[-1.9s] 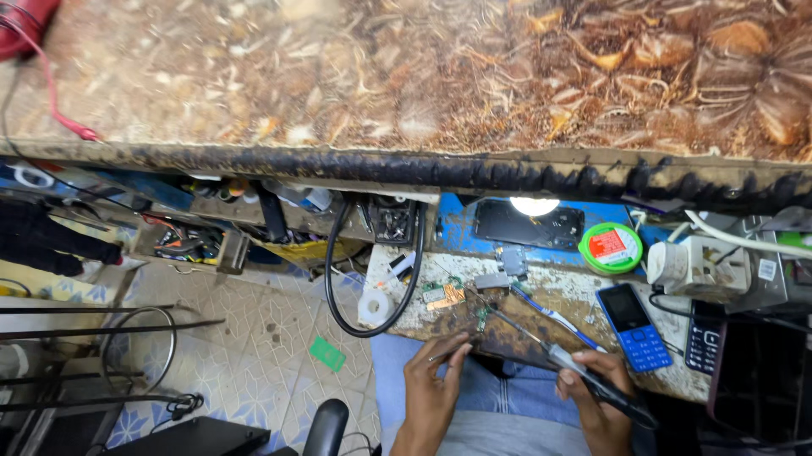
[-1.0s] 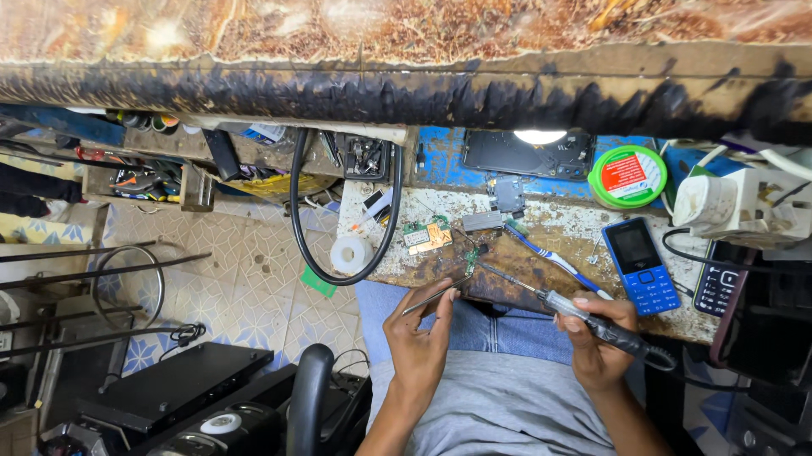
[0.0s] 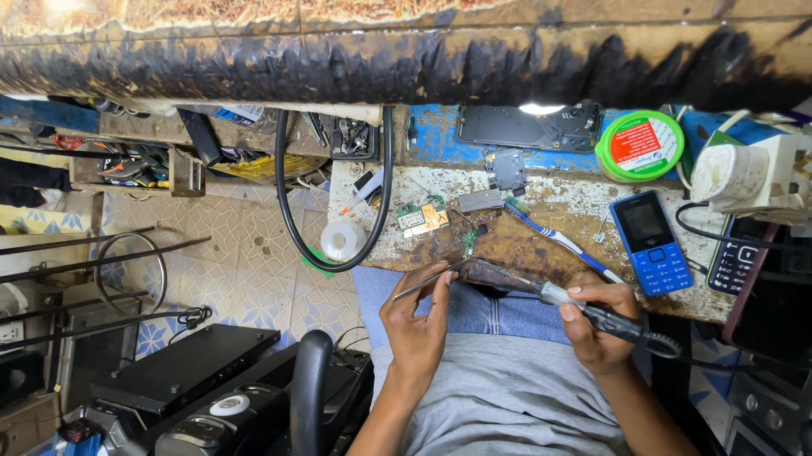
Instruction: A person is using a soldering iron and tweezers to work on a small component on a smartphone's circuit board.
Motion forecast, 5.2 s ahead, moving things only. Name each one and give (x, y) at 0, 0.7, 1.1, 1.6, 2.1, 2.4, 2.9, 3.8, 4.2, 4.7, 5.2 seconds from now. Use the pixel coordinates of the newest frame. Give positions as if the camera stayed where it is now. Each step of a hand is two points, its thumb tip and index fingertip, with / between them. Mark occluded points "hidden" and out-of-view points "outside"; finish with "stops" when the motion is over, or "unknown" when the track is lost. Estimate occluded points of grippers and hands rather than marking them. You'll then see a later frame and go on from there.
metal tweezers: (429, 280) (427, 279) (426, 279) (447, 300) (451, 305) (451, 304) (453, 306) (453, 304) (450, 303) (449, 303) (443, 297)
left hand: (446, 276)/(450, 267) (445, 276)/(452, 272) (444, 278)/(444, 266) (457, 294)/(453, 283) (463, 299)/(460, 286) (461, 300)/(460, 287) (463, 294)/(466, 282) (462, 294)/(467, 282) (462, 293)/(463, 282) (461, 292)/(461, 283) (453, 289)/(453, 280)

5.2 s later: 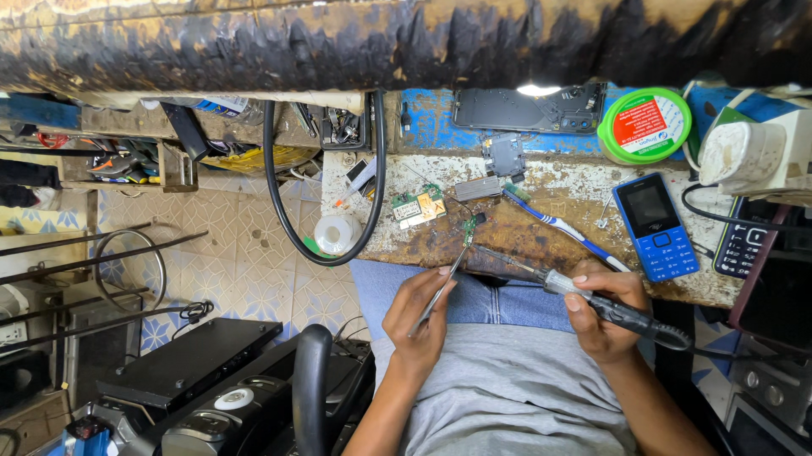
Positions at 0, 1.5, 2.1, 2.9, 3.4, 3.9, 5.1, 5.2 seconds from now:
grey-handled soldering iron: (568, 288) (567, 263) (484, 177) (466, 191) (575, 251) (591, 293) (567, 289) (567, 289)
metal tweezers: (439, 291) (426, 282) (417, 284) (411, 288) (418, 283) (424, 277) stops
small grey metal block: (477, 187) (477, 187) (471, 199) (449, 217) stops
left hand: (450, 283)/(448, 274) (441, 273)/(441, 266) (433, 274)/(432, 267) (430, 276)/(429, 271) (435, 272)/(436, 267) (442, 269)/(442, 263) stops
right hand: (571, 290)/(581, 283) (559, 287)/(563, 274) (476, 216)/(464, 185) (450, 244)/(450, 200) (571, 291)/(582, 265) (601, 303)/(616, 290) (564, 292)/(571, 281) (563, 291)/(570, 280)

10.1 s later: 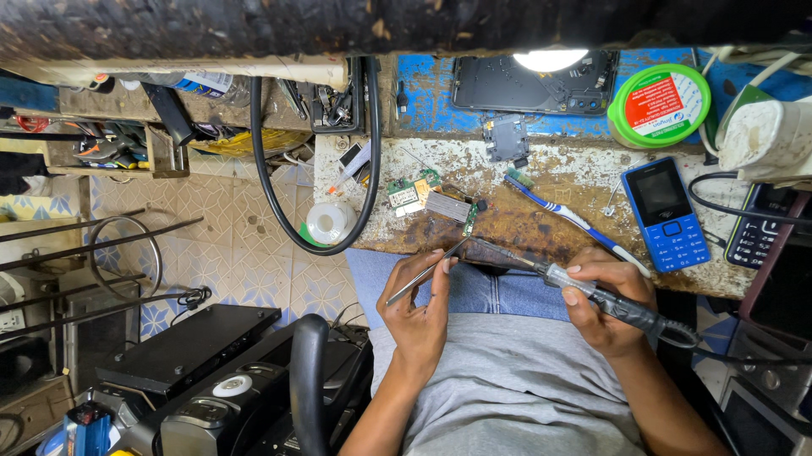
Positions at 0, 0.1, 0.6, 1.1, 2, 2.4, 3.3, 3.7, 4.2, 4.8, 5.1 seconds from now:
grey-handled soldering iron: (568, 281) (568, 281) (569, 279) (574, 279) (573, 279) (574, 279) (570, 279) (568, 280) (574, 266) stops
right hand: (567, 286)/(572, 271) (567, 285)/(572, 271) (569, 283)/(574, 269) (574, 284)/(581, 272) (572, 283)/(579, 272) (572, 284)/(580, 273) (570, 284)/(575, 271) (569, 284)/(572, 270) (582, 268)/(581, 255) stops

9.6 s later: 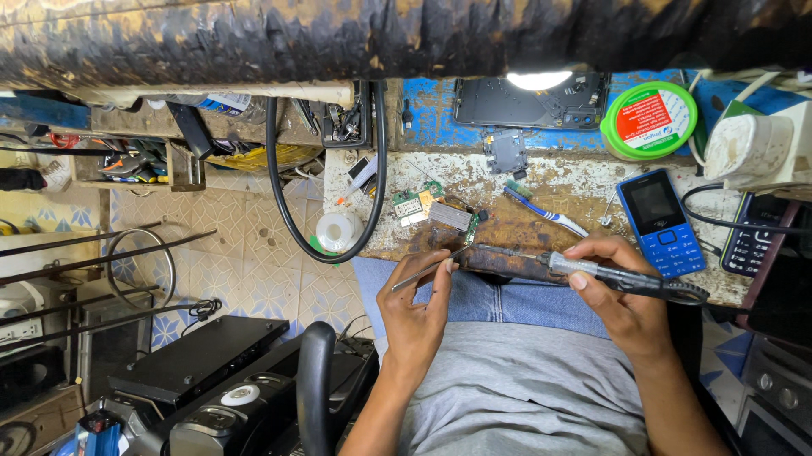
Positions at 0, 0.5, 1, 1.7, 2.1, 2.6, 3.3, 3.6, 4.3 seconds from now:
grey-handled soldering iron: (574, 267) (573, 268) (573, 269) (586, 266) stops
right hand: (577, 274)/(572, 255) (577, 275)/(572, 256) (577, 276)/(569, 255) (591, 272)/(584, 255) stops

